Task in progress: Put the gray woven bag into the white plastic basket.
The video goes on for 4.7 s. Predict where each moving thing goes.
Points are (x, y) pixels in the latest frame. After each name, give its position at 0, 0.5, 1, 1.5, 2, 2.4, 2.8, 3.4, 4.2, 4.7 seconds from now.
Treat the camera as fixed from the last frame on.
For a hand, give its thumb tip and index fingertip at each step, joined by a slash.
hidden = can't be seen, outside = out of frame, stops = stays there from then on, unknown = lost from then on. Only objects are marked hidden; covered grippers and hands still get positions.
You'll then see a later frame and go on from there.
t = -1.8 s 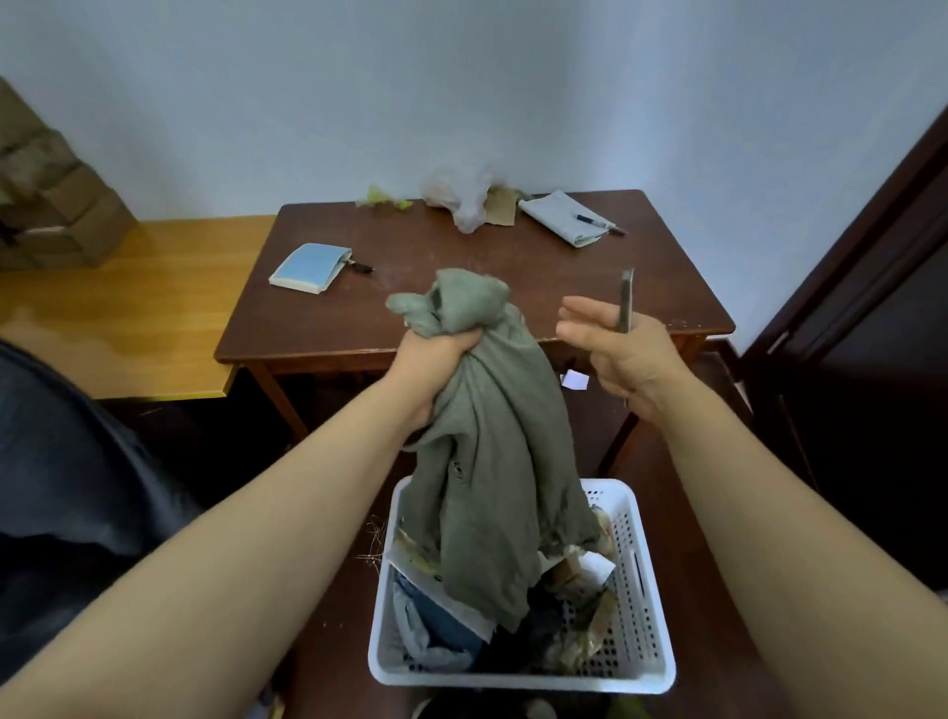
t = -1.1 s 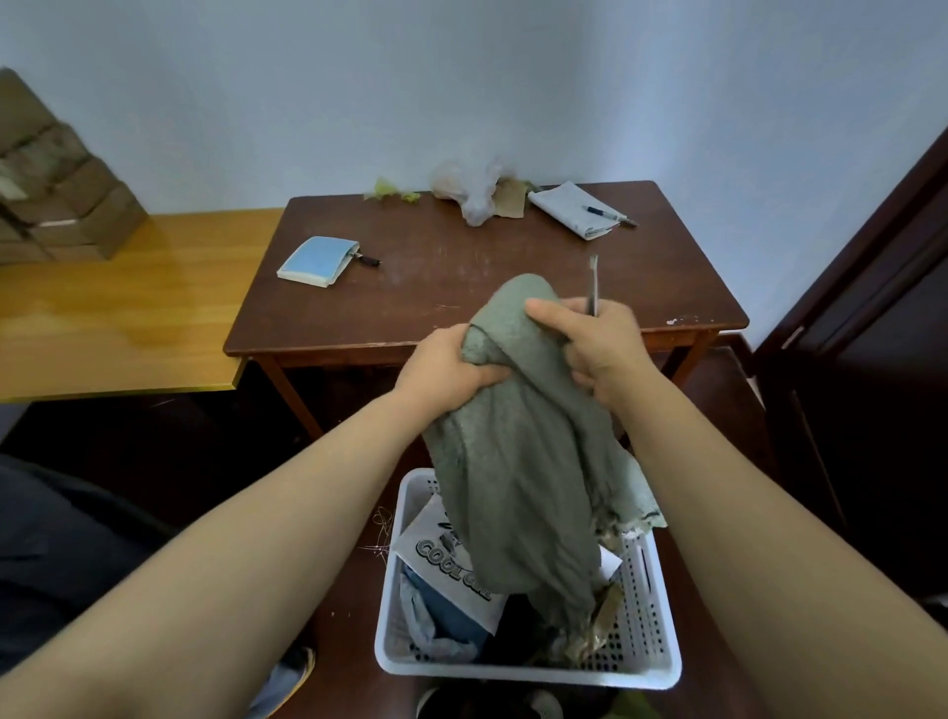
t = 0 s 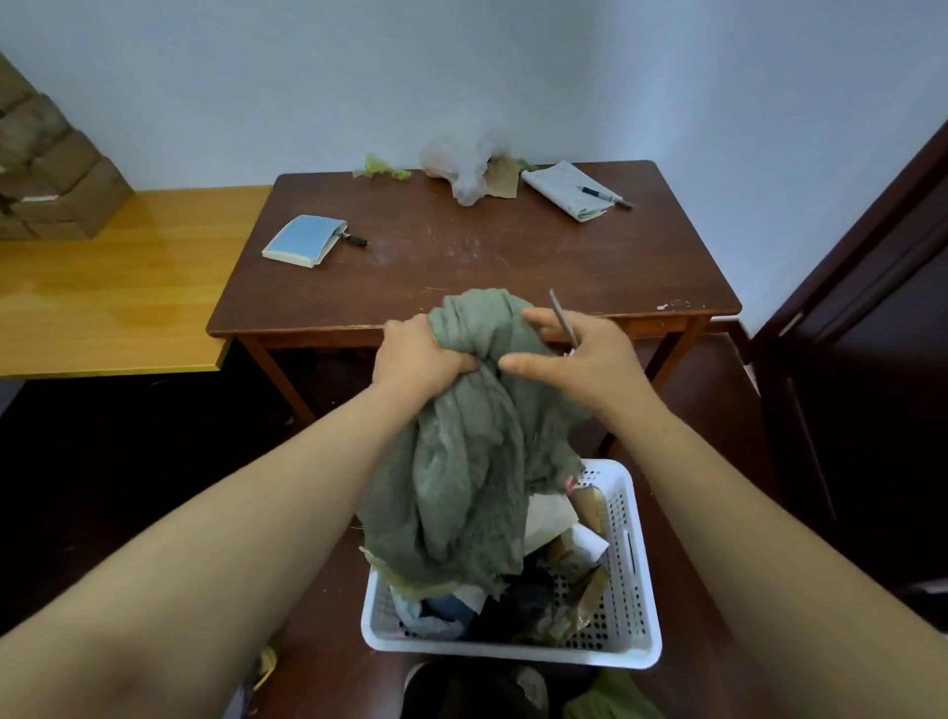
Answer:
gray woven bag: (467, 437) (555, 440) (565, 490) (610, 505) outside outside outside hidden hidden hidden
silver utility knife: (563, 320) (613, 361) (638, 373) (717, 510) outside hidden hidden hidden hidden hidden
left hand: (486, 356)/(450, 335) (539, 338)/(476, 332) (557, 392)/(518, 357) (586, 449)/(601, 482) outside/(795, 685) outside unknown
right hand: (500, 362)/(522, 308) (555, 398)/(566, 358) (578, 399)/(595, 360) (631, 484)/(639, 484) outside outside unknown

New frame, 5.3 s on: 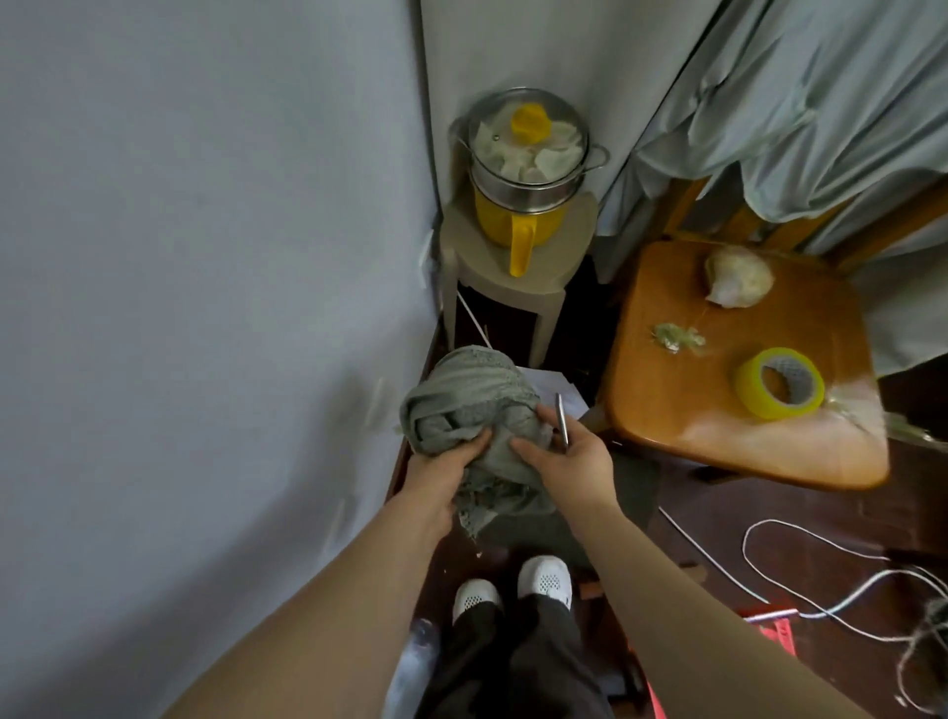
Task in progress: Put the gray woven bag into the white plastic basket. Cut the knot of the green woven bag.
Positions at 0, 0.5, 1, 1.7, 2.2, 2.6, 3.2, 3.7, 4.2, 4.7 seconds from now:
gray woven bag: (477, 422) (476, 401) (453, 386) (456, 374) (456, 374) (456, 374) (456, 374) hidden hidden hidden
silver utility knife: (561, 421) (522, 382) (477, 385) (545, 401) (608, 575) outside outside hidden outside outside
left hand: (496, 429)/(473, 432) (484, 411)/(480, 406) (467, 398)/(450, 399) (482, 432)/(469, 411) (498, 641)/(475, 583) outside unknown
right hand: (509, 443)/(532, 407) (507, 391)/(508, 375) (469, 393)/(471, 382) (533, 432)/(534, 434) (584, 609)/(595, 635) outside unknown

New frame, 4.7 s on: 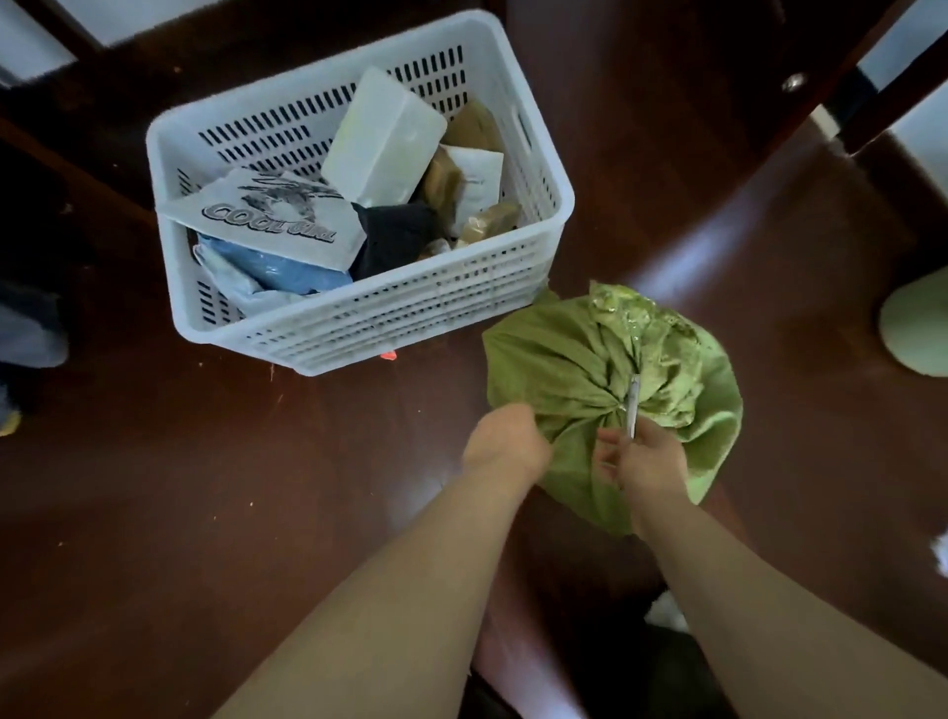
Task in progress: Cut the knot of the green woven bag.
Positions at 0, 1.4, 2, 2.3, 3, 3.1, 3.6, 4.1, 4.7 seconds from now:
silver utility knife: (633, 406) (556, 372) (551, 343) (534, 354) (519, 344) (522, 350) (537, 361) (550, 342) (591, 316)
green woven bag: (610, 393) (540, 462) (546, 454) (545, 466) (542, 452) stops
white zip tie: hidden (544, 398) (542, 391) (544, 414) (540, 406) (539, 409) (545, 412) (540, 408) (544, 376)
left hand: (533, 433)/(532, 425) (530, 392)/(489, 363) (528, 370)/(531, 360) (535, 354)/(541, 376) (530, 352)/(525, 349) (531, 353)/(526, 354) (531, 343)/(535, 351) (544, 355)/(547, 352) (542, 369)/(539, 364)
right hand: (624, 445)/(610, 426) (545, 404)/(535, 378) (549, 365)/(594, 297) (539, 372)/(570, 314) (535, 360)/(543, 367) (534, 366)/(535, 378) (544, 352)/(542, 384) (559, 341)/(548, 369) (601, 326)/(581, 339)

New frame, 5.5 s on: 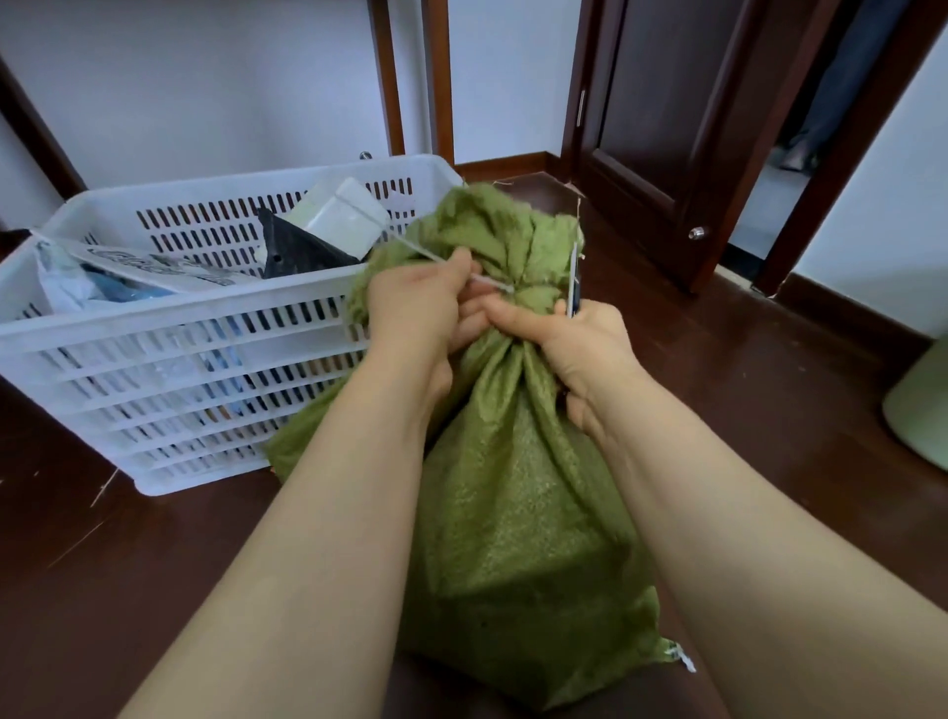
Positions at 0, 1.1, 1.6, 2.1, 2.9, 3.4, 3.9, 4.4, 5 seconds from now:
silver utility knife: (573, 270) (529, 263) (535, 288) (526, 279) (538, 291) (508, 278) (492, 353) (492, 296) (477, 328)
green woven bag: (511, 467) (464, 491) (453, 499) (463, 508) (464, 502) (481, 494) (477, 497) (479, 499) (488, 493)
white zip tie: (467, 273) (450, 305) (468, 312) hidden hidden (446, 349) stops
left hand: (464, 255)/(481, 270) (467, 351)/(442, 337) (476, 310)/(477, 310) (480, 330)/(474, 312) (456, 339)/(438, 291) (474, 363)/(424, 304) (483, 367)/(427, 310) (500, 375)/(441, 317) (482, 357)/(439, 307)
right hand: (468, 305)/(495, 312) (463, 299)/(462, 315) (451, 353)/(480, 333) (493, 374)/(486, 327) (471, 344)/(484, 328) (508, 259)/(497, 328) (482, 343)/(463, 356) (494, 315)/(485, 350) (503, 343)/(494, 380)

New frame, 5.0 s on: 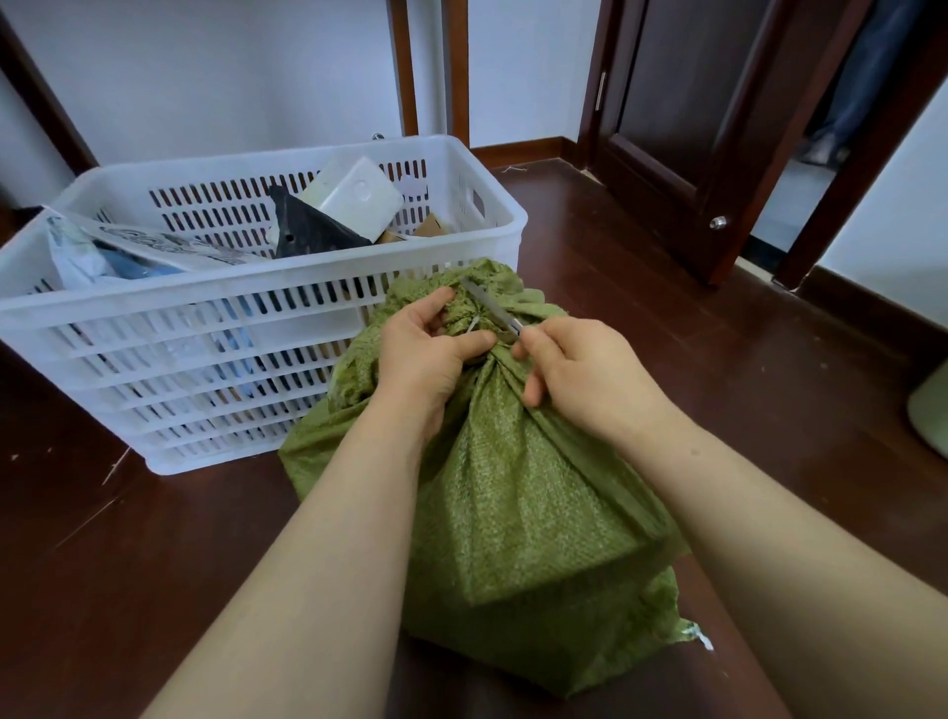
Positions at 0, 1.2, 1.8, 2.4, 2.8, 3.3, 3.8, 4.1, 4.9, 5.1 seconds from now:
silver utility knife: (496, 311) (481, 325) (488, 326) (503, 305) (540, 313) (589, 268) (634, 175) (861, 154) outside outside
white zip tie: (472, 325) (466, 332) (473, 333) (465, 342) (486, 370) (433, 278) (571, 59) (805, 12) outside outside
left hand: (499, 342)/(455, 290) (467, 333)/(442, 310) (476, 335)/(450, 309) (471, 335)/(458, 308) (501, 347)/(474, 311) (418, 293)/(406, 263) (529, 173)/(521, 151) (706, 166)/(716, 159) outside outside
right hand: (523, 327)/(512, 366) (516, 367)/(506, 369) (515, 367)/(513, 378) (517, 324)/(520, 373) (482, 361)/(506, 345) (549, 300)/(563, 315) (584, 157)/(571, 185) (769, 155)/(780, 149) outside outside

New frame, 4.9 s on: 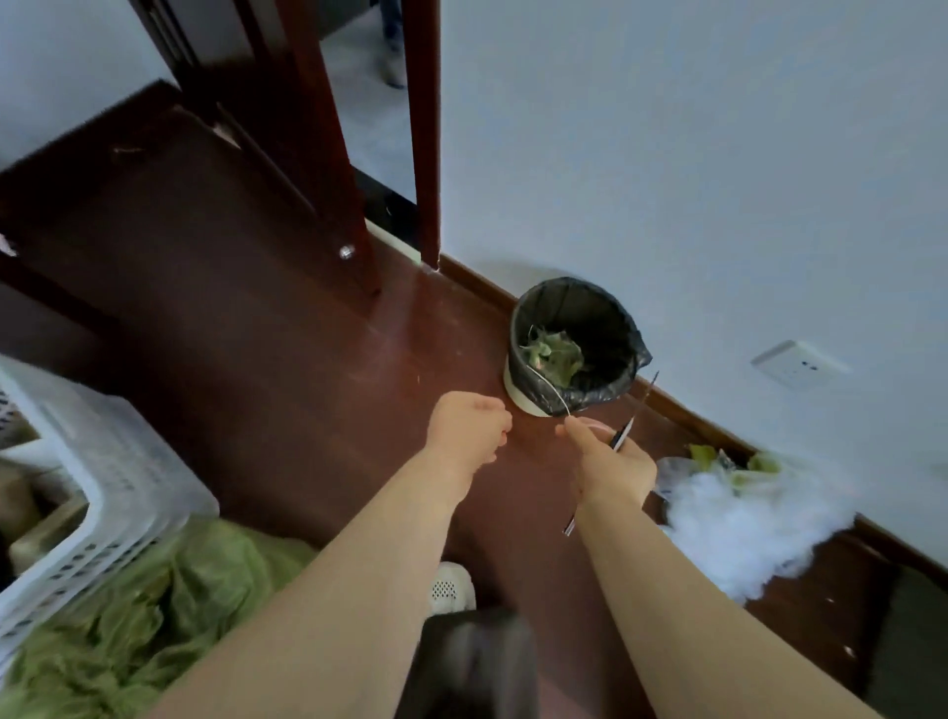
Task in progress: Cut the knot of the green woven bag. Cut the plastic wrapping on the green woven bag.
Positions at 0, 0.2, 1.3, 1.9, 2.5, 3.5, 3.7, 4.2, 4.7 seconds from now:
silver utility knife: (619, 437) (632, 371) (453, 330) (118, 686) (116, 645) (103, 619) (135, 618) outside outside
green woven bag: (148, 623) (148, 623) (148, 623) (148, 623) (173, 686) (170, 662) (200, 658) (168, 705) (162, 695)
white zip tie: (548, 385) (570, 331) hidden hidden hidden hidden hidden hidden hidden
left hand: (507, 419)/(515, 407) (530, 355)/(541, 348) (390, 393)/(392, 381) outside outside outside outside outside outside
right hand: (562, 422)/(565, 430) (584, 359)/(603, 364) (463, 344)/(449, 361) outside (96, 701)/(118, 647) (106, 651)/(85, 645) (136, 640)/(131, 642) outside outside

